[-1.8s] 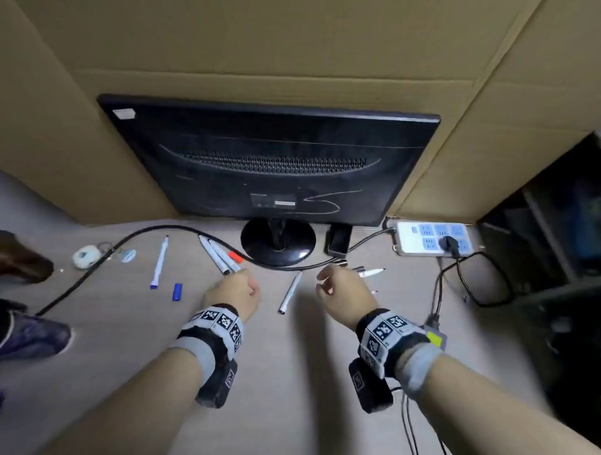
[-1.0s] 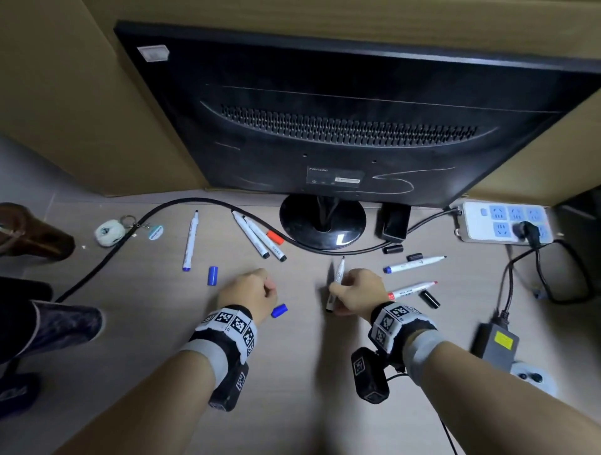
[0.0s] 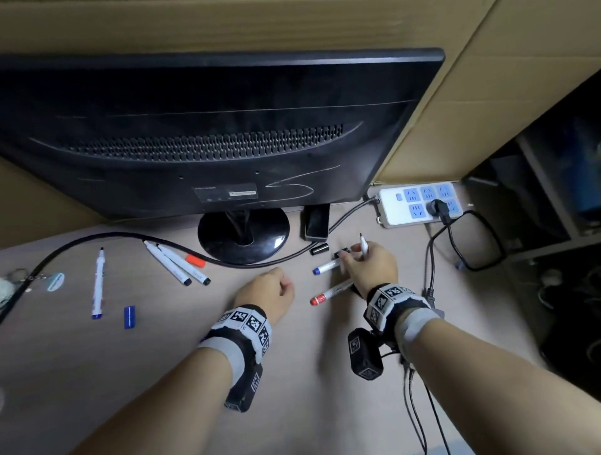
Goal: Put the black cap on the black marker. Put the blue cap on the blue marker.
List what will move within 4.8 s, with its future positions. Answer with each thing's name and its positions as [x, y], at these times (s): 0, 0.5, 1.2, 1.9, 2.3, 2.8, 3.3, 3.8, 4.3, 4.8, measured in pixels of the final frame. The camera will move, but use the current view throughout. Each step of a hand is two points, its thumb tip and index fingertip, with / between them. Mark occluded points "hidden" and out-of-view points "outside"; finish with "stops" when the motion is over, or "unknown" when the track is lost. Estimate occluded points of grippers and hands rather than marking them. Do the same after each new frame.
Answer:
white marker with black end: [364, 248] [360, 240] [344, 272] [329, 301] [332, 312] [340, 327] [323, 308] [308, 292] [275, 309] [271, 306]
black marker cap: [344, 251] [343, 245] [329, 269] [311, 302] [316, 314] [324, 329] [309, 305] [297, 285] [262, 282] [252, 284]
left hand: [288, 283]/[286, 287] [287, 275]/[287, 279] [320, 294]/[313, 291] [302, 303]/[307, 309] [306, 314]/[310, 330] [324, 336]/[313, 338] [304, 337]/[295, 339] [264, 328]/[254, 334] [146, 321]/[145, 331] [90, 308]/[91, 274]
right hand: [343, 250]/[351, 252] [335, 243]/[348, 251] [317, 277]/[324, 293] [327, 313]/[321, 311] [327, 324]/[319, 323] [322, 308]/[328, 346] [333, 302]/[365, 330] [301, 290]/[302, 305] [265, 301]/[273, 291] [187, 310]/[170, 304]

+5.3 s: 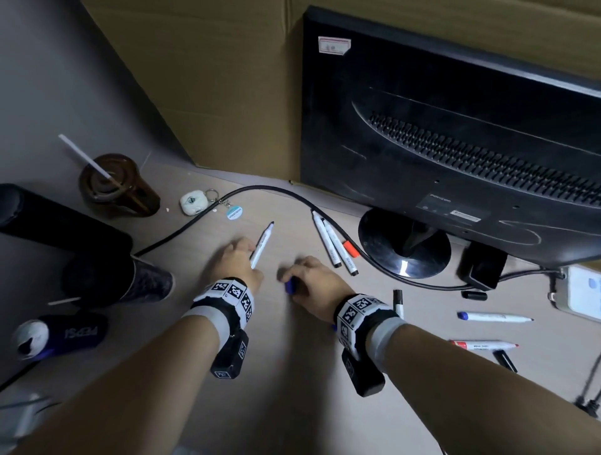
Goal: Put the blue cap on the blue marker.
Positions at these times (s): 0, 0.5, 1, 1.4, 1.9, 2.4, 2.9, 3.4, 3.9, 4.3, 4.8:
white marker with blue end: [260, 248] [269, 264] [339, 304] [373, 329] [381, 336] [376, 331] [382, 336] [388, 334] [397, 334] [373, 317] [339, 303]
blue marker cap: [290, 285] [330, 299] [404, 313] [431, 333] [441, 348] [461, 344] [443, 346] [434, 346] [437, 340] [454, 327] [377, 335]
left hand: [252, 272]/[254, 254] [266, 281]/[267, 279] [343, 312]/[338, 318] [378, 331]/[375, 343] [389, 347]/[387, 343] [377, 339]/[374, 341] [387, 344]/[382, 344] [399, 338]/[392, 345] [407, 341]/[406, 346] [386, 327]/[375, 319] [338, 335]/[331, 326]
right hand: [298, 297]/[282, 281] [316, 312]/[325, 305] [408, 328]/[398, 317] [434, 352]/[433, 337] [443, 370]/[442, 354] [461, 354]/[447, 339] [447, 362]/[451, 352] [436, 366]/[444, 354] [442, 357]/[443, 349] [459, 339]/[456, 329] [382, 344]/[382, 337]

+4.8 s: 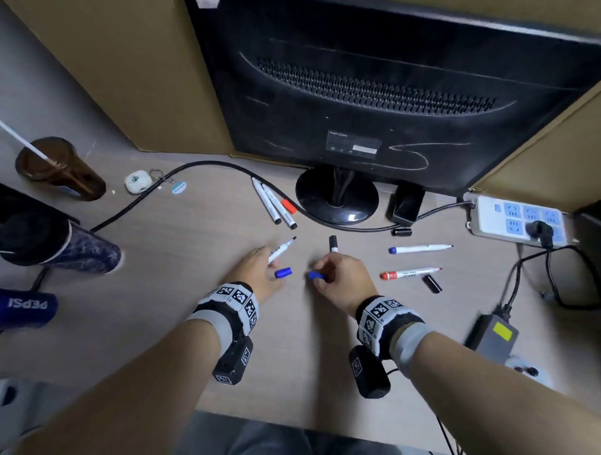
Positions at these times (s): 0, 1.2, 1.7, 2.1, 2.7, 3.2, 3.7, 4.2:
white marker with blue end: [279, 251] [308, 230] [324, 253] [323, 254] [324, 257] [328, 261] [323, 254] [309, 256]
blue marker cap: [283, 273] [353, 251] [371, 244] [364, 239] [347, 244] [347, 246] [339, 244] [317, 251]
left hand: [281, 281]/[271, 271] [311, 234]/[307, 249] [325, 252]/[327, 266] [325, 252]/[328, 264] [328, 256]/[331, 268] [332, 259]/[332, 279] [343, 261]/[313, 271] [342, 260]/[301, 276]
right hand: [319, 280]/[318, 274] [357, 264]/[352, 255] [390, 252]/[382, 249] [388, 251]/[380, 248] [367, 262]/[362, 257] [369, 267]/[365, 266] [367, 242]/[357, 257] [368, 230]/[355, 260]

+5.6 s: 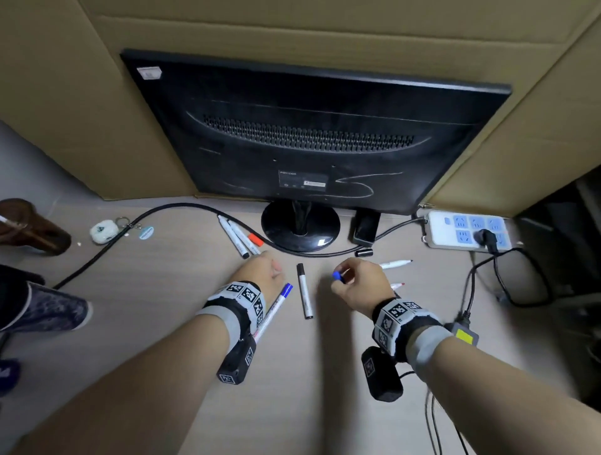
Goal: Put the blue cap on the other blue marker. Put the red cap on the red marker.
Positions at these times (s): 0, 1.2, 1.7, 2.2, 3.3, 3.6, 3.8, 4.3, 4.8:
blue marker cap: [337, 275] [441, 274] [420, 272] [404, 274] [381, 267] [338, 275] [294, 283] [281, 285] [286, 286]
white marker with blue end: [393, 265] [384, 265] [367, 272] [364, 276] [346, 271] [311, 282] [273, 293] [269, 313] [274, 314]
white marker with red end: [395, 286] [395, 286] [395, 286] [395, 286] [395, 286] [395, 286] [395, 286] [369, 292] [352, 285]
left hand: [278, 273]/[278, 270] [357, 271]/[364, 265] [340, 274]/[345, 268] [340, 281]/[345, 274] [343, 272]/[339, 278] [306, 284]/[302, 281] [268, 298]/[262, 297] [276, 320]/[265, 316] [255, 243]/[252, 241]
right hand: [336, 284]/[337, 280] [436, 282]/[435, 275] [418, 281]/[412, 275] [398, 282]/[394, 271] [371, 273]/[374, 268] [350, 270]/[350, 265] [367, 283]/[364, 278] [363, 291]/[362, 290] [349, 298]/[362, 286]

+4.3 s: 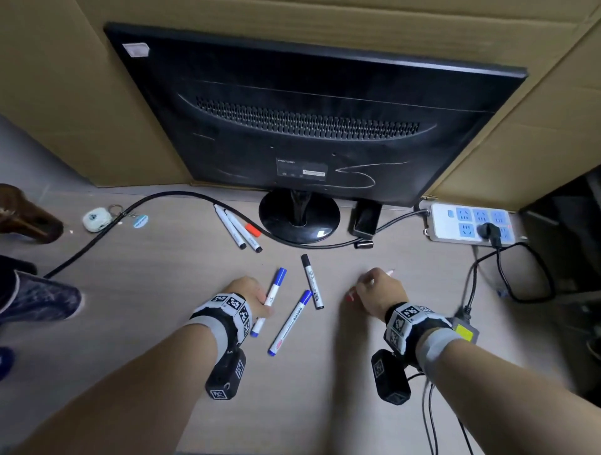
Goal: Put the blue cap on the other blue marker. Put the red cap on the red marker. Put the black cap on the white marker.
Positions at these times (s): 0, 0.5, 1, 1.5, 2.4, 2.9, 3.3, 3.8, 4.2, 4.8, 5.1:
white marker with red end: [369, 285] [353, 282] [336, 272] [335, 266] [340, 271] [343, 271] [349, 269] [346, 266] [353, 291] [330, 308] [330, 308]
red marker cap: [253, 230] [253, 230] [255, 231] [258, 223] [293, 263] [311, 265] [322, 263] [322, 260] [331, 262] [319, 278] [319, 278]
left hand: [274, 312]/[262, 308] [253, 233]/[250, 231] [261, 233]/[242, 224] [260, 231]/[259, 220] [284, 258]/[293, 269] [302, 262]/[313, 265] [317, 258]/[323, 262] [318, 258]/[326, 264] [294, 261]/[293, 263] [258, 252]/[253, 272] [238, 238]/[233, 250]
right hand: [363, 283]/[362, 283] [349, 291]/[363, 279] [330, 279]/[339, 268] [334, 280]/[339, 266] [345, 279]/[338, 276] [347, 279]/[339, 273] [353, 276]/[351, 277] [358, 272]/[356, 277] [348, 292]/[354, 296] [333, 291]/[340, 297] [354, 249]/[360, 244]

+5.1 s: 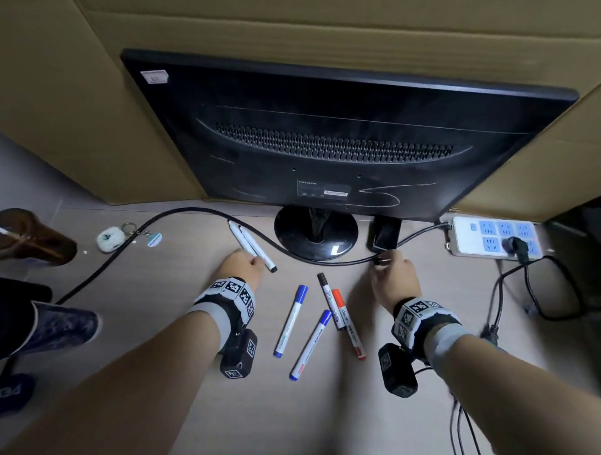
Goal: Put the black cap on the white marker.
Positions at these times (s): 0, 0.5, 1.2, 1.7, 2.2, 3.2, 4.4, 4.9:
white marker with black end: [241, 240] [242, 243] [241, 261] [298, 293] [318, 292] [317, 288] [335, 279] [346, 287]
black marker cap: [381, 261] [373, 268] [362, 278] [352, 299] [365, 301] [374, 295] [373, 289] [387, 262]
left hand: [254, 257]/[250, 270] [252, 252]/[233, 253] [232, 279]/[233, 269] [301, 303]/[301, 314] [322, 304]/[325, 318] [318, 300]/[322, 307] [342, 290]/[350, 304] [344, 289]/[349, 291]
right hand: [375, 267]/[380, 261] [378, 270]/[386, 279] [366, 282]/[354, 279] [360, 305]/[353, 304] [368, 309]/[362, 301] [372, 306]/[371, 298] [376, 300]/[372, 291] [382, 273]/[379, 267]

